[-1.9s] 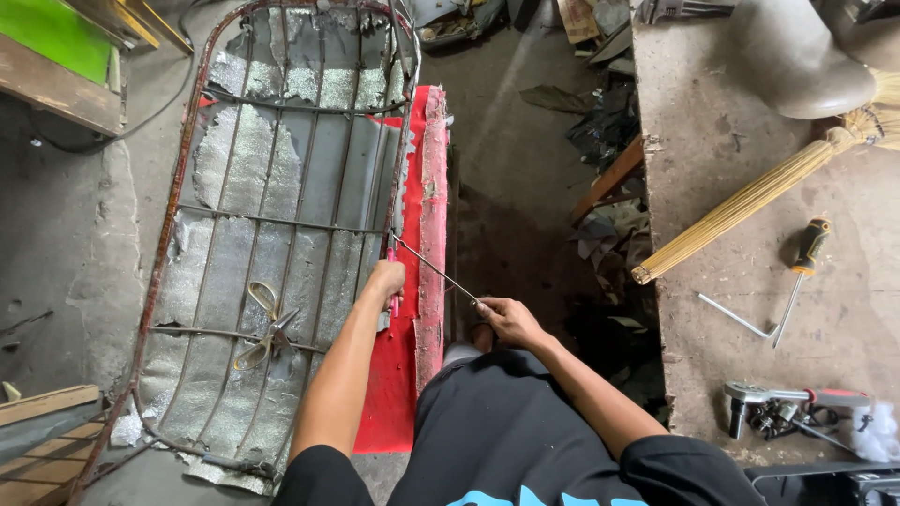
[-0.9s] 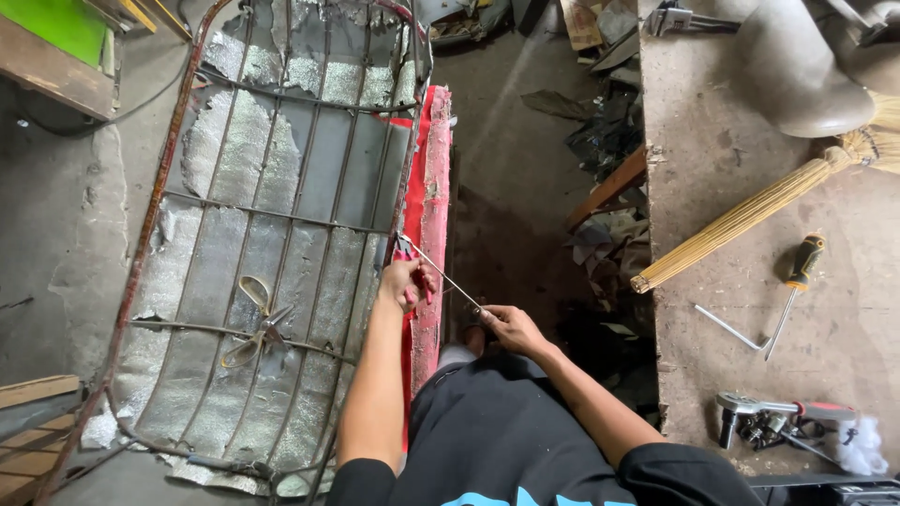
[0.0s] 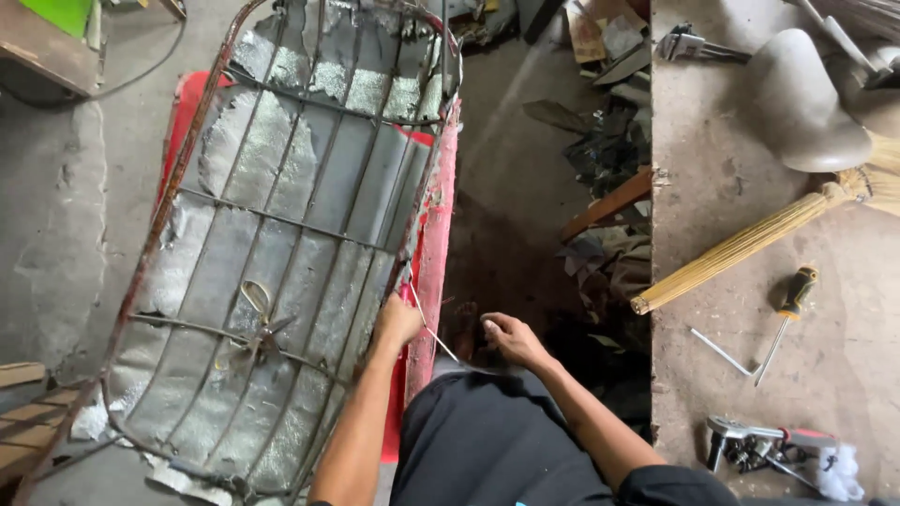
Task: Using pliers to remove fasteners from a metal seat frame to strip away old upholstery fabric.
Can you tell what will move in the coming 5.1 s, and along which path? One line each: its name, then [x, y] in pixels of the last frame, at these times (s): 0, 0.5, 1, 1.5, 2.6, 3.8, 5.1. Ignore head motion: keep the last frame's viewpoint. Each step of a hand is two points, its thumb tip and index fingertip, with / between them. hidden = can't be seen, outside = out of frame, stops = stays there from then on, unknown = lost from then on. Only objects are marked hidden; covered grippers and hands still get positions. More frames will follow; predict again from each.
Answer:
pink-handled pliers: [405, 287] [400, 292] [395, 290] [392, 281] [390, 296] [444, 340] [416, 260]
thin wire strip: [433, 335] [441, 353] [432, 359] [429, 356] [433, 370] hidden hidden
left hand: [406, 308]/[408, 308] [409, 325]/[413, 319] [398, 318]/[399, 320] [398, 299]/[398, 300] [395, 310]/[394, 318] [442, 358]/[443, 355] [423, 268]/[419, 270]
right hand: [486, 324]/[479, 317] [411, 257]/[418, 263] [411, 265]/[411, 271] [409, 263]/[407, 269] [421, 280]/[417, 285] [622, 330]/[618, 359] [422, 213]/[420, 219]

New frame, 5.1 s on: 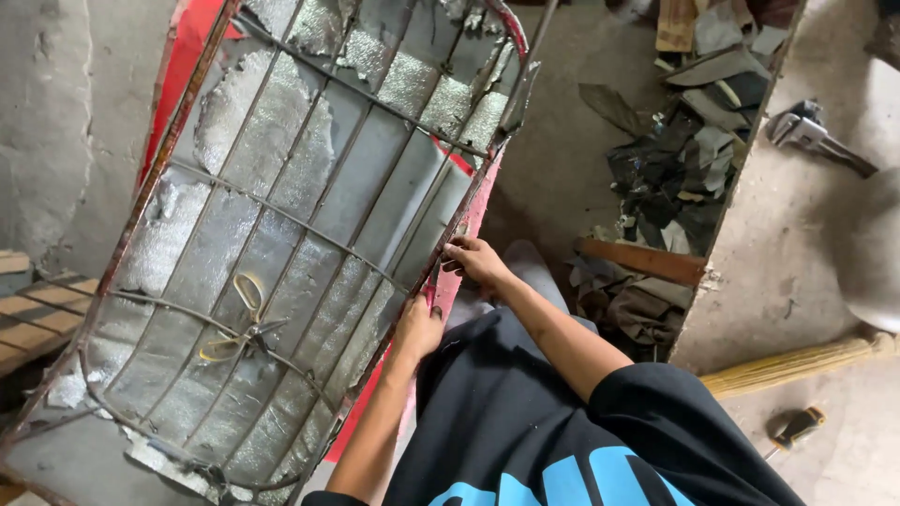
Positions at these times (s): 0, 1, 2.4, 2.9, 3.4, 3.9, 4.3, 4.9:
pink-handled pliers: [429, 292] [428, 282] [449, 254] [454, 239] [457, 231] [452, 239] [451, 236] [451, 253]
left hand: [435, 306]/[430, 300] [421, 305]/[417, 301] [454, 271]/[449, 269] [459, 254]/[451, 256] [459, 254]/[444, 245] [450, 256]/[444, 254] [445, 257]/[436, 244] [455, 271]/[453, 273]
right hand: [445, 247]/[442, 247] [442, 250]/[437, 254] [469, 208]/[464, 205] [468, 205]/[462, 205] [467, 202]/[461, 205] [471, 200]/[467, 203] [466, 208]/[466, 209] [532, 237]/[529, 237]

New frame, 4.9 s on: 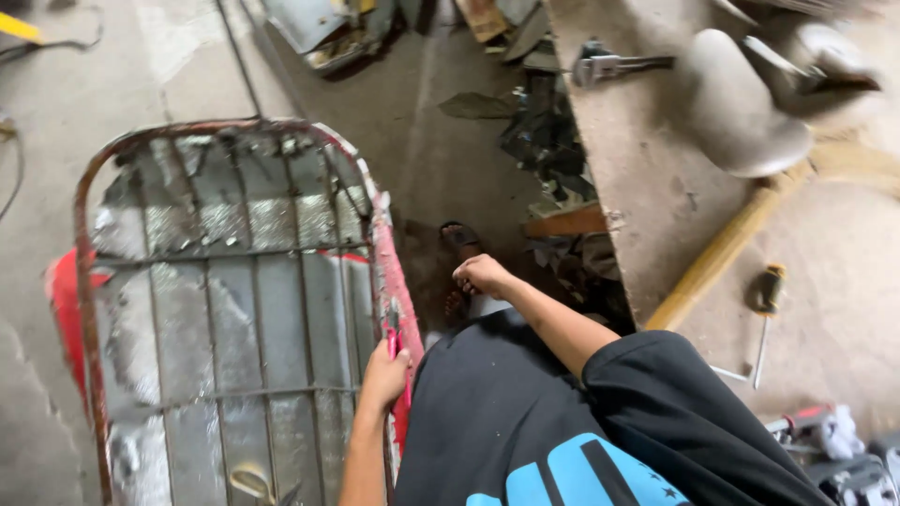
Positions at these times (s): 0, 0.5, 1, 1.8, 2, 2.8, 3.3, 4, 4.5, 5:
pink-handled pliers: [392, 337] [395, 324] [385, 294] [381, 289] [372, 274] [378, 274] [381, 257] [379, 261] [383, 279] [389, 241]
left hand: [404, 351]/[407, 352] [411, 334]/[411, 334] [396, 302]/[395, 306] [385, 299]/[384, 303] [376, 296]/[365, 289] [393, 285]/[393, 290] [397, 267]/[398, 274] [384, 283]/[376, 274] [400, 290]/[399, 286] [402, 251]/[401, 243]
right hand: [457, 275]/[455, 276] [544, 281]/[555, 283] [399, 242]/[393, 237] [379, 264]/[374, 258] [378, 250]/[375, 249] [381, 239]/[387, 249] [381, 237]/[390, 245] [399, 233]/[407, 245] [369, 216]/[373, 213] [381, 193]/[379, 198]

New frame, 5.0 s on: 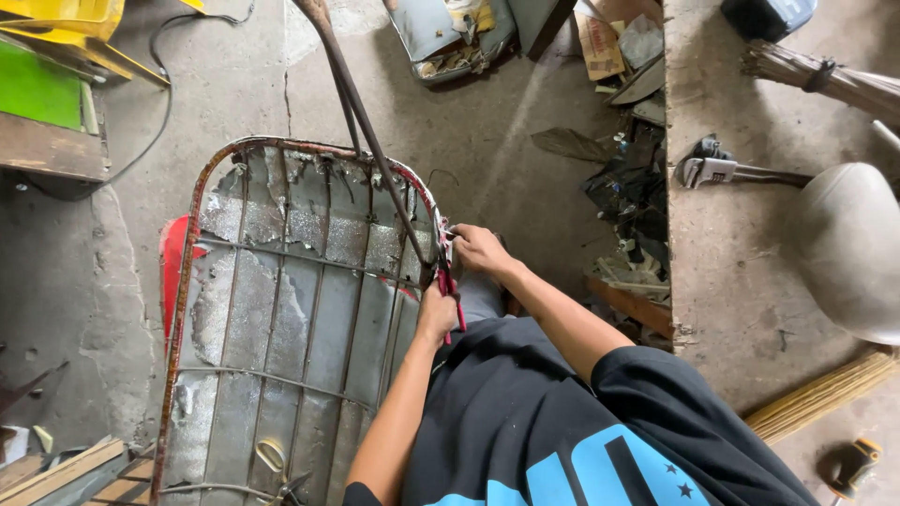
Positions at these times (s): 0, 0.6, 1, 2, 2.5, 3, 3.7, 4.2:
pink-handled pliers: [446, 282] [447, 264] [446, 256] [459, 232] [460, 228] [459, 218] [464, 210] [461, 191]
left hand: [455, 295]/[457, 287] [457, 267]/[459, 266] [453, 273]/[445, 269] [471, 238]/[473, 232] [480, 222]/[480, 217] [478, 209]/[484, 216] [473, 204]/[480, 204] [465, 189]/[478, 184]
right hand: [450, 238]/[447, 238] [452, 242]/[449, 247] [454, 238]/[451, 243] [441, 220]/[458, 220] [450, 217]/[454, 218] [445, 199]/[455, 209] [445, 190]/[460, 197] [433, 183]/[457, 174]

